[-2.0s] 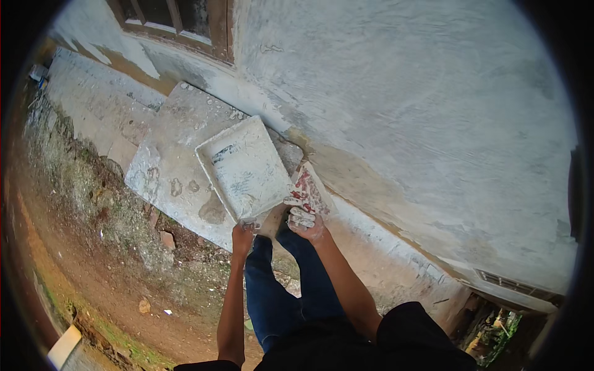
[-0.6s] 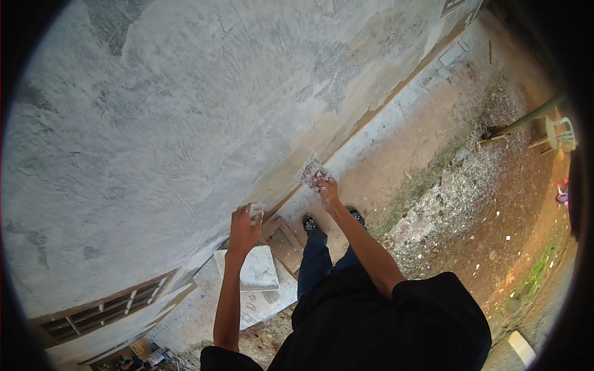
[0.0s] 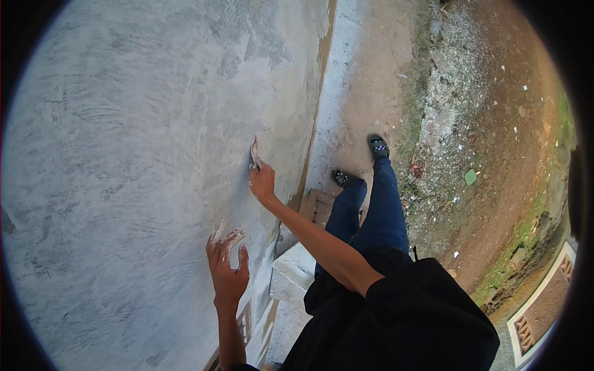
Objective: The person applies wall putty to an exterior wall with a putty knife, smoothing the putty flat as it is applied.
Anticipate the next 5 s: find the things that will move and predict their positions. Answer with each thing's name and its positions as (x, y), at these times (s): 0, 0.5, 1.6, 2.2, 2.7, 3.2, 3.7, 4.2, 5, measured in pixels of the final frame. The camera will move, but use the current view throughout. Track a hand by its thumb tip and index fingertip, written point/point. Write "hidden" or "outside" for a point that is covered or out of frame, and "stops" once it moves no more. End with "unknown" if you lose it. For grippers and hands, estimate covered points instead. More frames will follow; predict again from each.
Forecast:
red putty knife smeared with putty: (255, 154) (267, 140) (276, 136) (263, 143) (288, 140) (261, 156) (260, 146) (279, 140) (289, 141)
left hand: (241, 248)/(239, 236) (239, 239)/(238, 226) (212, 199)/(212, 179) (207, 206)/(206, 188) (202, 204)/(204, 186) (205, 200)/(208, 183) (202, 199)/(206, 181) (202, 197)/(206, 179) (198, 203)/(200, 191)
right hand: (257, 169)/(257, 167) (270, 154)/(268, 149) (281, 146)/(280, 141) (273, 149)/(273, 145) (295, 148)/(294, 144) (274, 161)/(271, 152) (273, 152)/(275, 140) (282, 153)/(281, 150) (291, 150)/(291, 148)

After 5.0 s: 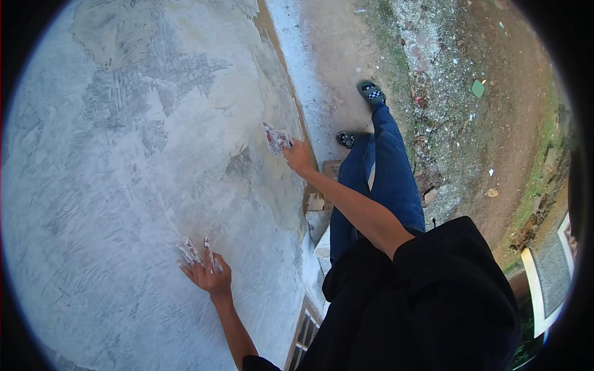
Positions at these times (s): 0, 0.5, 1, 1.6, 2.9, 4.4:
red putty knife smeared with putty: (277, 139) (254, 173) (254, 168) (269, 163) (286, 149) (251, 180)
left hand: (209, 253)/(205, 245) (211, 251)/(207, 242) (210, 252)/(207, 241) (214, 248)/(210, 237) (215, 238)/(210, 228) (216, 242)/(210, 233)
right hand: (282, 148)/(282, 145) (271, 182)/(267, 174) (268, 183)/(263, 176) (277, 175)/(275, 173) (297, 147)/(291, 148) (265, 185)/(264, 186)

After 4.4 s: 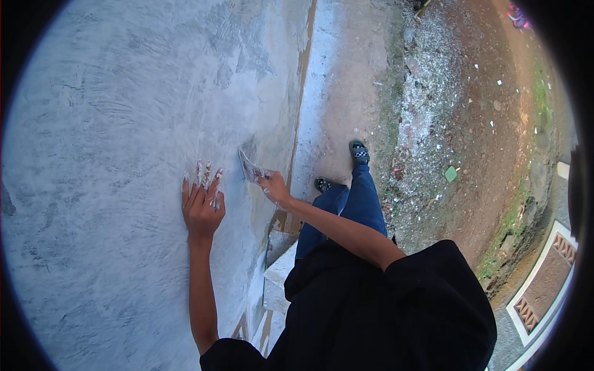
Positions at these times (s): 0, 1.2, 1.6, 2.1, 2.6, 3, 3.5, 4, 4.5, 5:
red putty knife smeared with putty: (250, 168) (279, 159) (284, 148) (275, 147) (254, 147) (279, 157) (276, 156) (243, 150) (258, 158) (282, 150)
left hand: (215, 192)/(217, 177) (295, 166)/(290, 160) (287, 156)/(285, 161) (278, 149)/(280, 145) (254, 139)/(257, 131) (280, 152)/(282, 147) (276, 152)/(279, 144) (249, 146)/(248, 145) (258, 145)/(258, 149) (284, 141)/(284, 141)
right hand: (261, 177)/(258, 178) (314, 160)/(304, 159) (325, 92)/(320, 94) (289, 76)/(286, 82) (256, 82)/(256, 92) (256, 97)/(259, 107) (243, 100)/(247, 111) (246, 107)/(250, 119) (241, 111)/(246, 122) (240, 107)/(245, 118)

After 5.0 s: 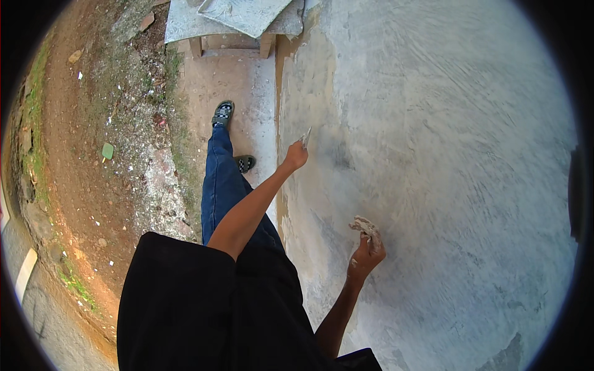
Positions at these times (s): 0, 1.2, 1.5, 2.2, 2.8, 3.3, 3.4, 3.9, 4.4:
red putty knife smeared with putty: (306, 138) (308, 148) (330, 147) (309, 151) (313, 152) (310, 153) (309, 153) (308, 154) (319, 142)
left hand: (305, 150)/(304, 149) (310, 162)/(311, 158) (329, 162)/(328, 155) (305, 159)/(308, 154) (307, 156)/(314, 153) (304, 157)/(311, 155) (303, 158)/(310, 156) (302, 158)/(307, 157) (314, 148)/(315, 147)
right hand: (363, 234)/(359, 224) (361, 215)/(365, 204) (364, 213)/(370, 205) (384, 223)/(401, 215) (338, 215)/(348, 202) (338, 210)/(339, 199) (336, 210)/(338, 199) (326, 211)/(326, 202) (332, 211)/(334, 201)

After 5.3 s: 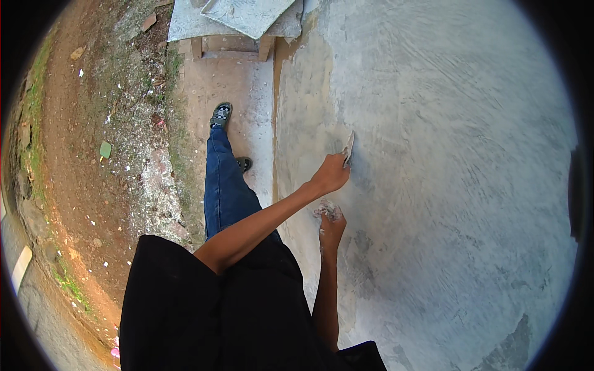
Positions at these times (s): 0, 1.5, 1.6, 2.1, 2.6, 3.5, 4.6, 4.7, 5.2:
red putty knife smeared with putty: (348, 149) (320, 137) (308, 126) (337, 143) (342, 161) (346, 151) (329, 123) (348, 135) (324, 113)
left hand: (344, 165)/(343, 161) (318, 148)/(322, 146) (309, 138)/(311, 136) (328, 153)/(330, 150) (337, 178)/(336, 171) (338, 160)/(340, 154) (330, 138)/(328, 136) (346, 150)/(345, 146) (321, 124)/(320, 125)
right hand: (323, 211)/(323, 203) (318, 206)/(320, 199) (315, 205)/(317, 199) (310, 206)/(311, 201) (307, 214)/(308, 210) (309, 210)/(311, 205) (296, 201)/(299, 195) stops

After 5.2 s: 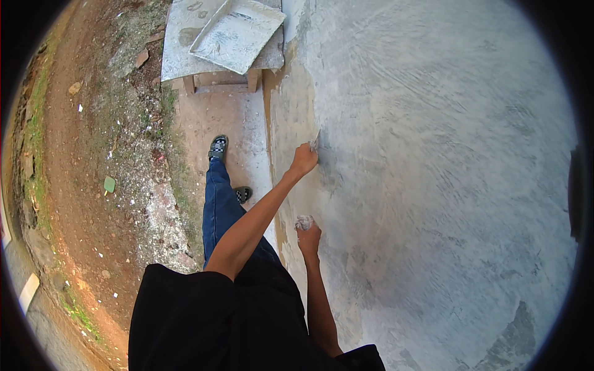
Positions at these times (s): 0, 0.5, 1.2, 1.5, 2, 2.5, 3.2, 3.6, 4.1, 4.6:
red putty knife smeared with putty: (316, 142) (295, 160) (301, 163) (323, 160) (298, 149) (319, 143) (228, 87) (229, 65) (213, 55) (206, 48)
left hand: (314, 152)/(313, 153) (295, 170)/(294, 169) (302, 173)/(301, 173) (326, 175)/(325, 170) (303, 161)/(300, 161) (317, 136)/(315, 141) (220, 88)/(225, 88) (220, 64)/(227, 65) (208, 52)/(216, 52) (200, 47)/(205, 49)
right hand: (300, 224)/(302, 219) (301, 230)/(303, 225) (293, 226)/(296, 222) (290, 227)/(293, 225) (292, 223)/(294, 219) (281, 216)/(283, 210) (271, 140)/(272, 139) (276, 104)/(280, 104) outside (266, 19)/(272, 22)

